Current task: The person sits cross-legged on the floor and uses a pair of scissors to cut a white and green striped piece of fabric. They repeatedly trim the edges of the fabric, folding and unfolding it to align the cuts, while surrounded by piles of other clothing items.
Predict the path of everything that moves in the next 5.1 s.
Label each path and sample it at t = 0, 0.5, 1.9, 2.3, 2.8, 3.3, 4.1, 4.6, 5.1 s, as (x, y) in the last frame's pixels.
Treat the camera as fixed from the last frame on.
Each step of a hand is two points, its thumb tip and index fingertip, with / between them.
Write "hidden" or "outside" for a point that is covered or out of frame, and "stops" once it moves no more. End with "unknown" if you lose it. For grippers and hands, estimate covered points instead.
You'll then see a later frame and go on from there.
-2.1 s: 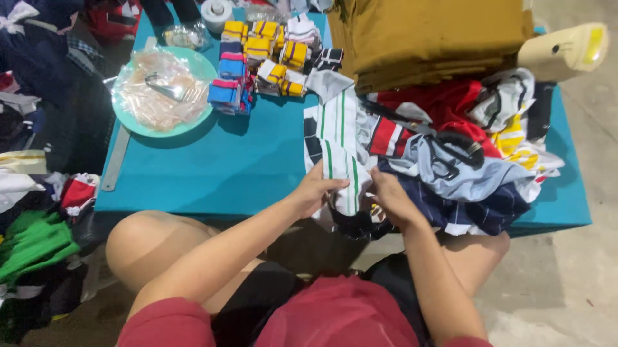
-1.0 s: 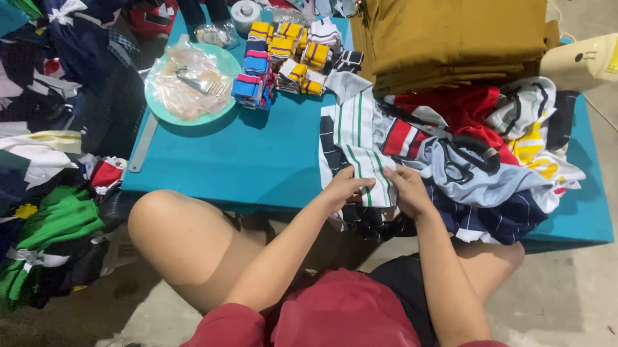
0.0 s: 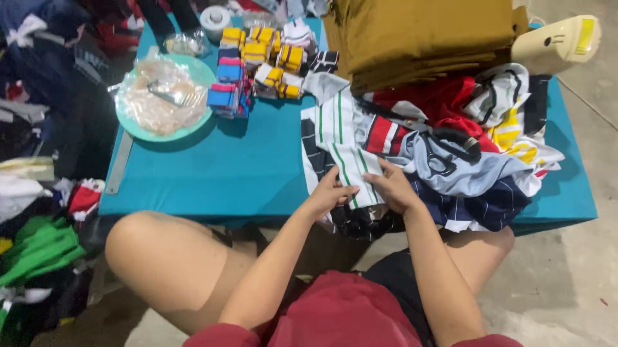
white fabric with green stripes: (343, 143) (345, 137) (338, 129) (335, 131) (337, 132) (338, 131) (330, 138) stops
large black scissors: (429, 129) (429, 129) (429, 129) (421, 127) (430, 125) (474, 130) (345, 187) (299, 215) (274, 213)
left hand: (360, 189)/(351, 163) (356, 162)/(354, 156) (349, 156)/(341, 155) (346, 166)/(339, 165) (343, 170)/(339, 166) (346, 167)/(324, 183) (343, 218)/(339, 225) (275, 163)/(293, 168) (249, 159)/(264, 164)
right hand: (358, 179)/(361, 158) (364, 177)/(368, 151) (367, 167)/(364, 154) (429, 139)/(432, 130) (440, 136)/(451, 127) (491, 150)/(496, 163) (351, 186)/(347, 202) (304, 213)/(304, 232) (315, 235)/(292, 215)

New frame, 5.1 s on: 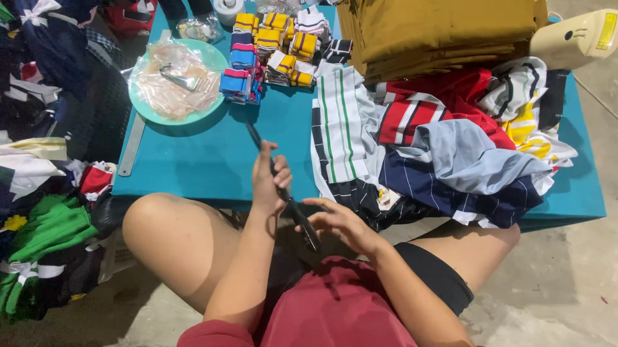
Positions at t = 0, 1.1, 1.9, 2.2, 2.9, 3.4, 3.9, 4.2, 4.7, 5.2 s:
white fabric with green stripes: (344, 123) (342, 115) (346, 126) (347, 120) (337, 94) stops
large black scissors: (287, 196) (361, 141) (394, 135) (395, 134) (387, 136) (388, 139) (394, 136) (381, 171) (371, 222) (358, 225)
left hand: (261, 142)/(275, 148) (344, 169)/(345, 168) (337, 89)/(330, 84) (339, 58)/(336, 54) (330, 140)/(321, 138) (330, 133)/(322, 123) (326, 135)/(334, 125) (340, 145)/(340, 121) (341, 139)/(341, 122) (341, 145)/(341, 129)
right hand: (326, 219)/(303, 199) (363, 179)/(373, 151) (376, 167)/(403, 154) (378, 169)/(405, 154) (374, 169)/(401, 154) (372, 169)/(401, 152) (379, 167)/(386, 148) (386, 207)/(366, 181) (379, 249)/(358, 226) (367, 250)/(345, 231)

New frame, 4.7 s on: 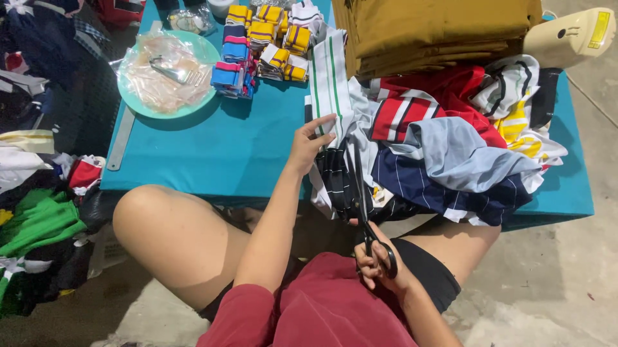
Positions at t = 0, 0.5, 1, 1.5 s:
large black scissors: (364, 217) (350, 220) (346, 201) (344, 198)
right hand: (372, 244)/(351, 221) (360, 245)/(339, 226) (349, 230)/(334, 209) (346, 228)/(333, 207)

